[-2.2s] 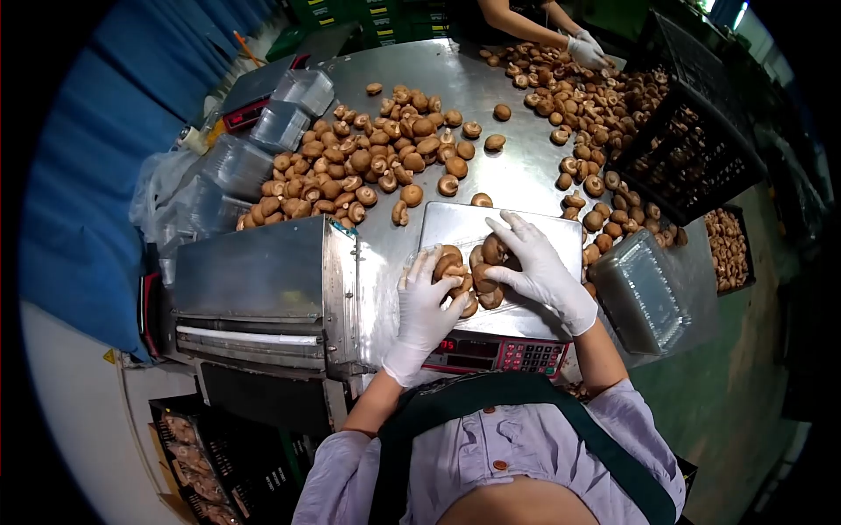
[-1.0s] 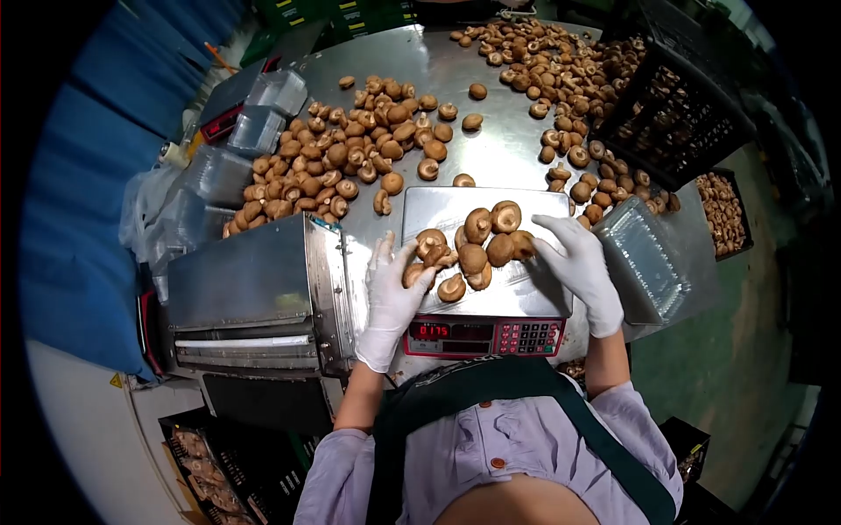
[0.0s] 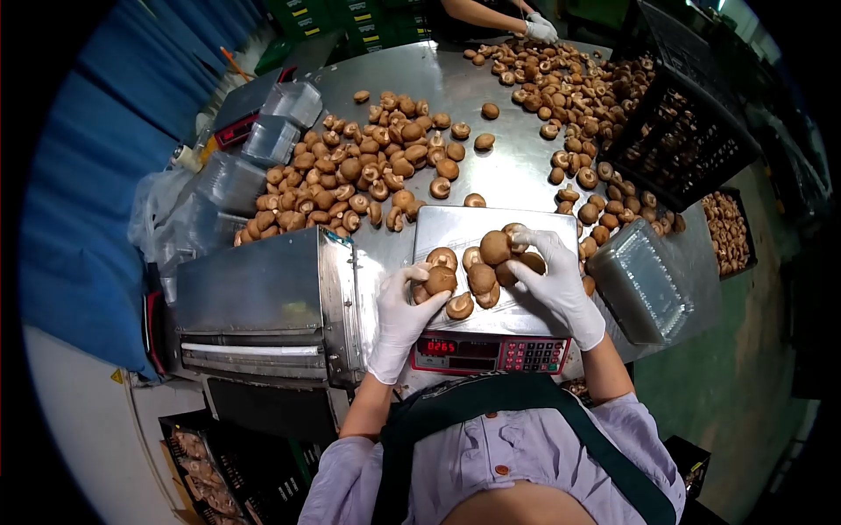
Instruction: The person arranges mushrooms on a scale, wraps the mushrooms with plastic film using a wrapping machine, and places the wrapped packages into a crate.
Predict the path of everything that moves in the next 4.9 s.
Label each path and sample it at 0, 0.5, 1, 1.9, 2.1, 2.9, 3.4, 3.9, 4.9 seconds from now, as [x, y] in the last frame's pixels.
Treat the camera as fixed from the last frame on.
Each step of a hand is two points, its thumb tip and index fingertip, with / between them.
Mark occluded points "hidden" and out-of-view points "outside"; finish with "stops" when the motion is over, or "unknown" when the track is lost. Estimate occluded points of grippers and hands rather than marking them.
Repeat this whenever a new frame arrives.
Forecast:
brown mushroom with stem: [440, 280] [534, 328] hidden hidden hidden hidden hidden hidden hidden
left hand: [445, 296]/[426, 277] [413, 265]/[409, 253] [387, 227]/[377, 199] [396, 275]/[391, 255] [364, 272]/[361, 257] [452, 284]/[446, 259] [483, 303]/[479, 261] [449, 302]/[435, 274] [387, 359]/[386, 350]
right hand: [510, 268]/[517, 239] [530, 347]/[525, 315] [576, 352]/[575, 326] [562, 315]/[563, 295] [561, 314]/[564, 294] [551, 289]/[553, 272] [529, 287]/[534, 250] [527, 301]/[546, 258] [618, 373]/[616, 355]

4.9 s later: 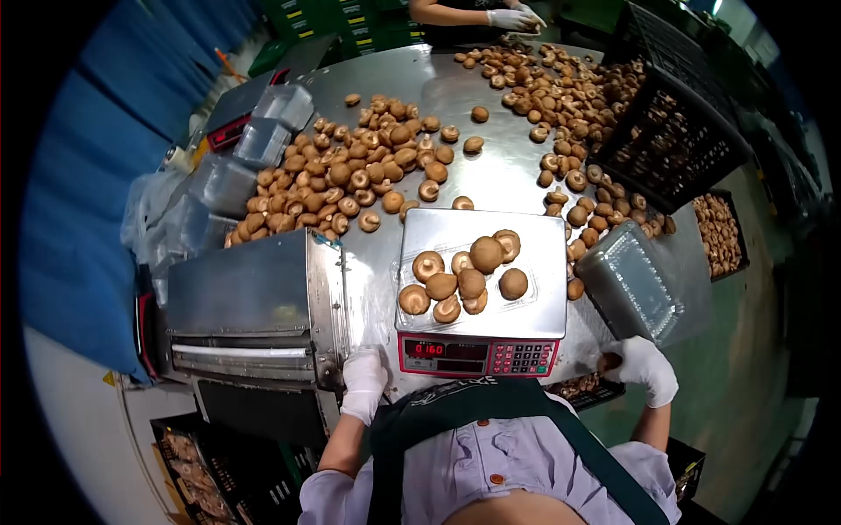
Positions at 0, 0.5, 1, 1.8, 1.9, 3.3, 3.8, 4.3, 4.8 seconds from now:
large brown mushroom: hidden hidden hidden [480, 170] [526, 223] [390, 250] [452, 274] [371, 243] [370, 244]
left hand: [376, 362]/[375, 353] [381, 288]/[375, 270] [390, 204]/[383, 190] [480, 190]/[481, 160] [516, 248]/[533, 208] [401, 267]/[380, 235] [438, 294]/[447, 254] [370, 260]/[360, 225] [368, 255]/[367, 228]
right hand: [607, 375]/[606, 357] [572, 333]/[573, 319] [568, 305]/[565, 291] [565, 278]/[572, 254] [543, 266]/[563, 223] [541, 291]/[558, 255] [528, 293]/[536, 253] [551, 276]/[552, 254] [485, 271]/[489, 228]

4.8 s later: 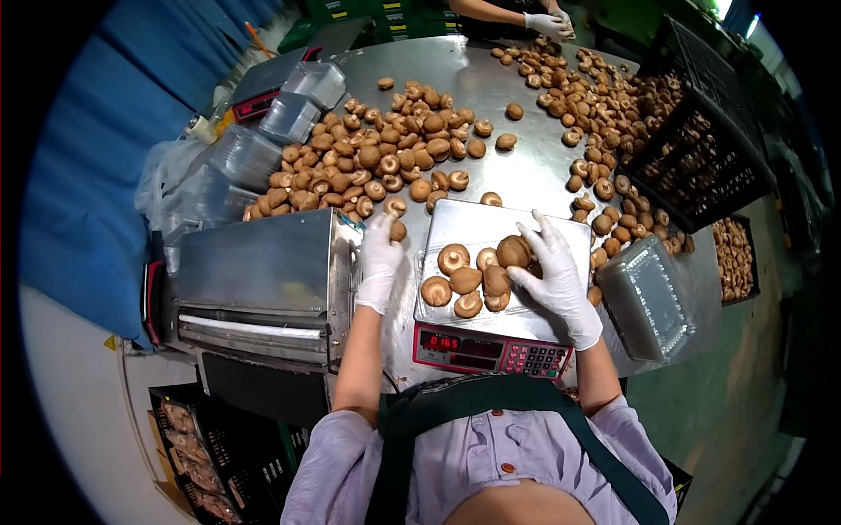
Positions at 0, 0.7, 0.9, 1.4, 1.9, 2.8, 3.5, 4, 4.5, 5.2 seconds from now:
left hand: [392, 241]/[393, 214] [398, 198]/[388, 188] [395, 184]/[373, 183] [407, 219]/[389, 204] [452, 149]/[461, 142] [514, 271]/[526, 227] [498, 298]/[495, 258] [497, 300]/[496, 255] [493, 299]/[492, 257] [417, 283]/[413, 270]
right hand: [512, 270]/[520, 228] [538, 265]/[548, 232] [553, 262]/[561, 233] [561, 266]/[565, 243] [578, 264]/[582, 246] [551, 288]/[564, 251] [514, 318]/[521, 284] [517, 310]/[522, 279] [539, 300]/[548, 273] [557, 270]/[559, 270]

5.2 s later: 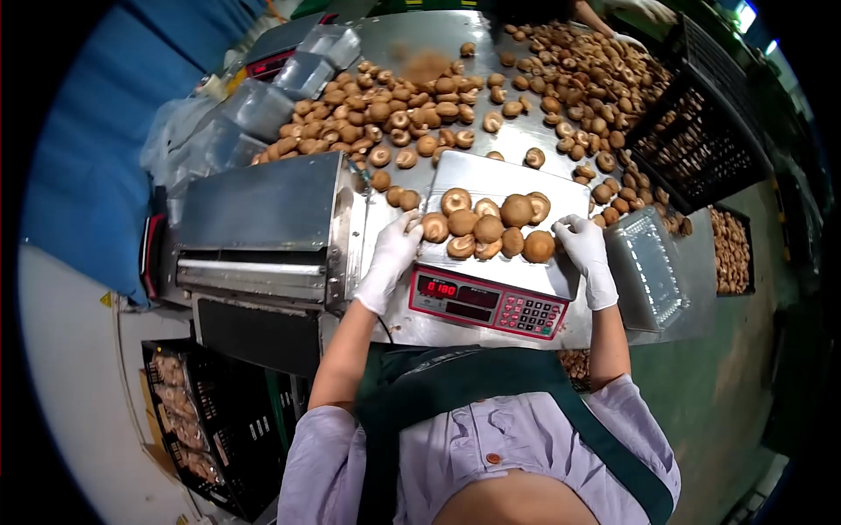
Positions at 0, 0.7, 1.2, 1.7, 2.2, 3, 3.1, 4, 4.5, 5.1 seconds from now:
clear plastic tray of mushrooms: [489, 230] [357, 250] [239, 217] [198, 228] [198, 228] [245, 215] [252, 214] [292, 361] [267, 387] [256, 387]
sheet of clear wrapping film: hidden hidden hidden [233, 273] [133, 261] [246, 218] [252, 218] [275, 356] [243, 380] [244, 383]
round brown mushroom: [516, 210] [393, 230] [252, 197] [201, 213] [201, 213] [253, 199] [261, 198] hidden hidden hidden
oval brown mushroom: [463, 222] [322, 242] [222, 215] [185, 227] [185, 227] [229, 214] [235, 212] hidden hidden hidden
left hand: [419, 228]/[415, 217] [297, 235]/[301, 222] [215, 218]/[220, 213] [199, 272]/[204, 268] [107, 252]/[107, 248] [203, 207]/[214, 214] [212, 212]/[218, 219] [234, 361]/[241, 360] [235, 397]/[243, 381] [205, 357]/[214, 354]
right hand: [556, 226]/[558, 227] [458, 249]/[464, 254] [298, 198]/[309, 204] [284, 286]/[281, 269] [196, 259]/[200, 254] [290, 197]/[309, 197] [296, 203]/[314, 204] [322, 375]/[332, 374] [240, 384]/[241, 377] [250, 361]/[258, 365]

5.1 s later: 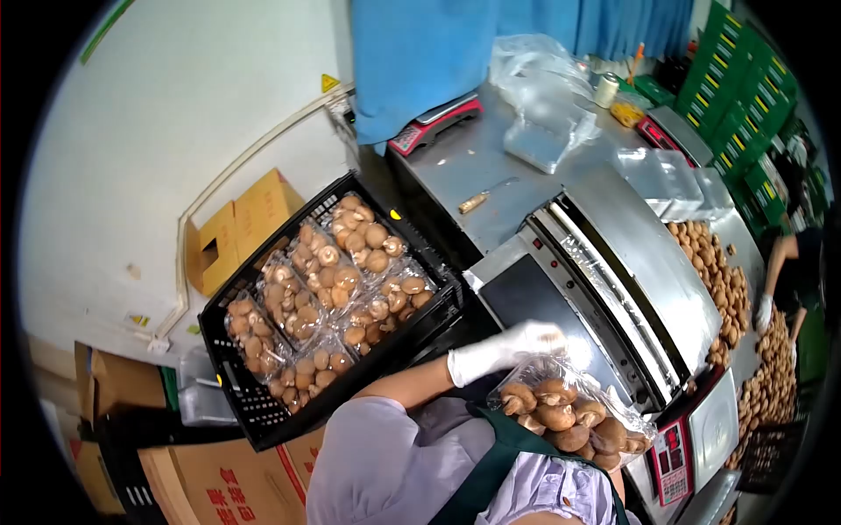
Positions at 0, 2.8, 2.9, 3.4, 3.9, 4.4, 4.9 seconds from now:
clear plastic tray: hidden hidden hidden [715, 501] [726, 498] [707, 436] [701, 434]
left hand: [563, 352]/[568, 356] [421, 300]/[427, 273] [422, 290]/[426, 266] [658, 455]/[664, 449] [657, 440]/[658, 437] [669, 399]/[667, 392] [702, 327]/[695, 329]
right hand: [592, 397]/[581, 400] [601, 408]/[595, 399] [635, 429]/[633, 418] [700, 516]/[703, 515] [720, 518]/[723, 516] [712, 463]/[718, 454] [755, 381]/[746, 376]

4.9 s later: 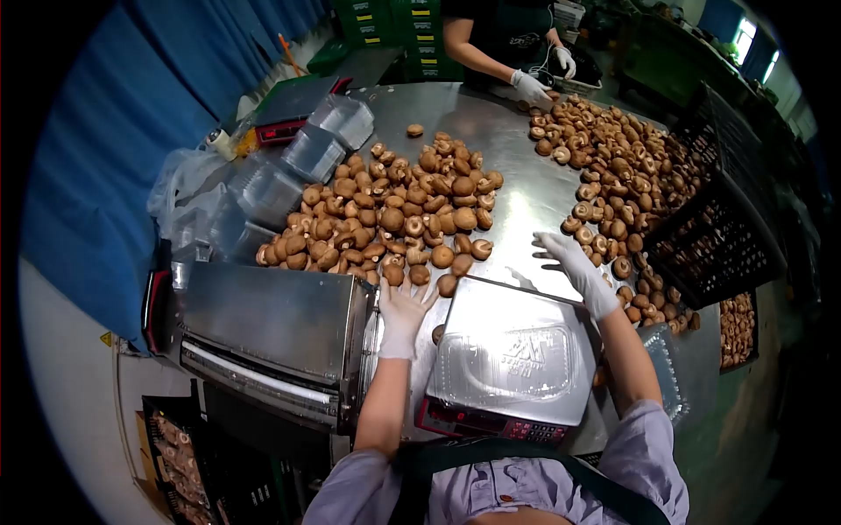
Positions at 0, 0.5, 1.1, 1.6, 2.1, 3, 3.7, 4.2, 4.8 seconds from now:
handful of brown mushrooms: hidden [436, 222] [429, 234] [499, 337] [508, 381] [507, 395] [524, 402] [539, 400] [539, 400]
left hand: [379, 277]/[401, 270] [394, 224]/[420, 219] [400, 222]/[413, 222] [474, 332]/[464, 299] [493, 388]/[476, 347] [479, 383]/[468, 345] [484, 389]/[490, 364] [494, 385]/[487, 353] [489, 381]/[491, 348]
right hand: [541, 236]/[533, 236] [461, 188]/[453, 189] [428, 221]/[430, 208] [520, 348]/[529, 304] [542, 382]/[562, 350] [514, 379]/[515, 359] [532, 382]/[545, 352] [543, 385]/[559, 351] [595, 387]/[600, 370]

